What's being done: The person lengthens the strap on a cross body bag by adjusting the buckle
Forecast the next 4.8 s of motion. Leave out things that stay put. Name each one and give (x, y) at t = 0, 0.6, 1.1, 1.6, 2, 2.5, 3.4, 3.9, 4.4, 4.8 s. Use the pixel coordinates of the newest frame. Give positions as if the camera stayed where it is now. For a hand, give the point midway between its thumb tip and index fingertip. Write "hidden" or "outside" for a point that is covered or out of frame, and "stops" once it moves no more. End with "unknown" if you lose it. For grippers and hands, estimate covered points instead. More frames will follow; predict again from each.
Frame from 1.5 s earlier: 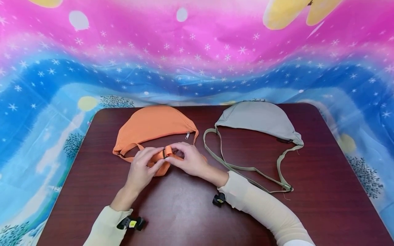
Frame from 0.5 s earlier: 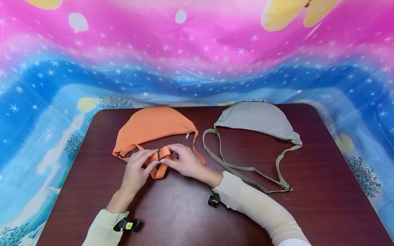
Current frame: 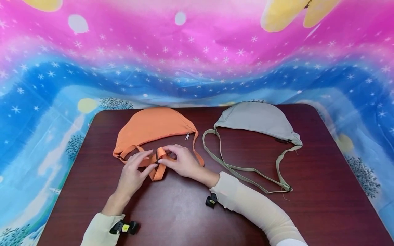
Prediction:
left hand: (155, 160) (152, 161) (150, 162) (151, 160) (151, 159) (152, 159) (148, 161) stops
right hand: (160, 156) (161, 154) (162, 152) (158, 155) (155, 158) (157, 158) (155, 157) stops

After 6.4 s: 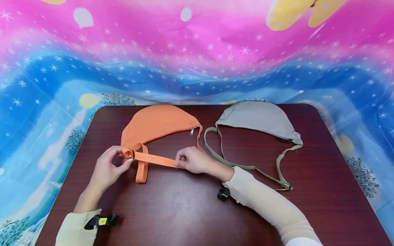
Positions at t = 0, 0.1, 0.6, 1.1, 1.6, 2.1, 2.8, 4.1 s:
left hand: (130, 156) (128, 156) (120, 154) (117, 154) (114, 153) (119, 157) (121, 152) (119, 141)
right hand: (178, 166) (179, 167) (184, 167) (188, 166) (190, 166) (189, 167) (177, 176) (182, 200)

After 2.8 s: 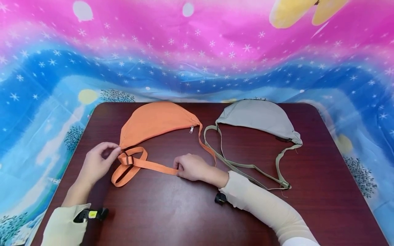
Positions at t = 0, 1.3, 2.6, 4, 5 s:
orange cross body bag: (159, 120) (156, 118) (150, 118) (153, 117) (150, 117)
left hand: (120, 149) (118, 138) (111, 135) (128, 124) (248, 164)
right hand: (177, 174) (181, 198) (186, 181) (192, 178) (278, 176)

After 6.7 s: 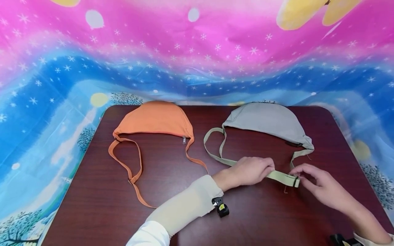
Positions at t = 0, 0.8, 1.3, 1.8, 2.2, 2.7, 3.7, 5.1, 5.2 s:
left hand: (275, 171) (260, 156) (267, 155) (267, 155) (269, 157) (271, 155) (271, 157) (259, 151) (260, 151)
right hand: (297, 178) (279, 164) (280, 155) (280, 155) (281, 155) (280, 154) (278, 155) (282, 151) (282, 150)

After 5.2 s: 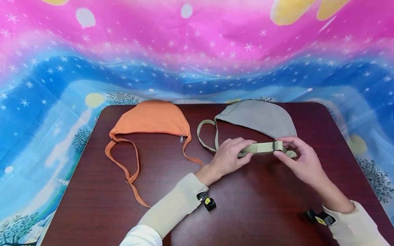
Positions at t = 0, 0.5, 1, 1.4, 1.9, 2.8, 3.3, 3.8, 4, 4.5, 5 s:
left hand: (257, 149) (259, 146) (263, 151) (265, 152) (267, 152) (266, 151) (264, 152) (267, 150) (268, 150) (266, 150) (257, 149)

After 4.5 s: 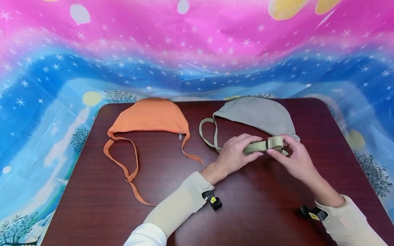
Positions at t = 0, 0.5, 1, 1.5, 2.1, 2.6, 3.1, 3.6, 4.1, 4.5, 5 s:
left hand: (265, 147) (255, 146) (257, 146) (260, 147) (262, 147) (255, 145) (258, 146) (262, 146) (253, 145) (256, 144) (257, 144)
right hand: (272, 146) (275, 144) (274, 144) (273, 144) (271, 146) (274, 143) (274, 143) (270, 144) (274, 143) (271, 143) (260, 143)

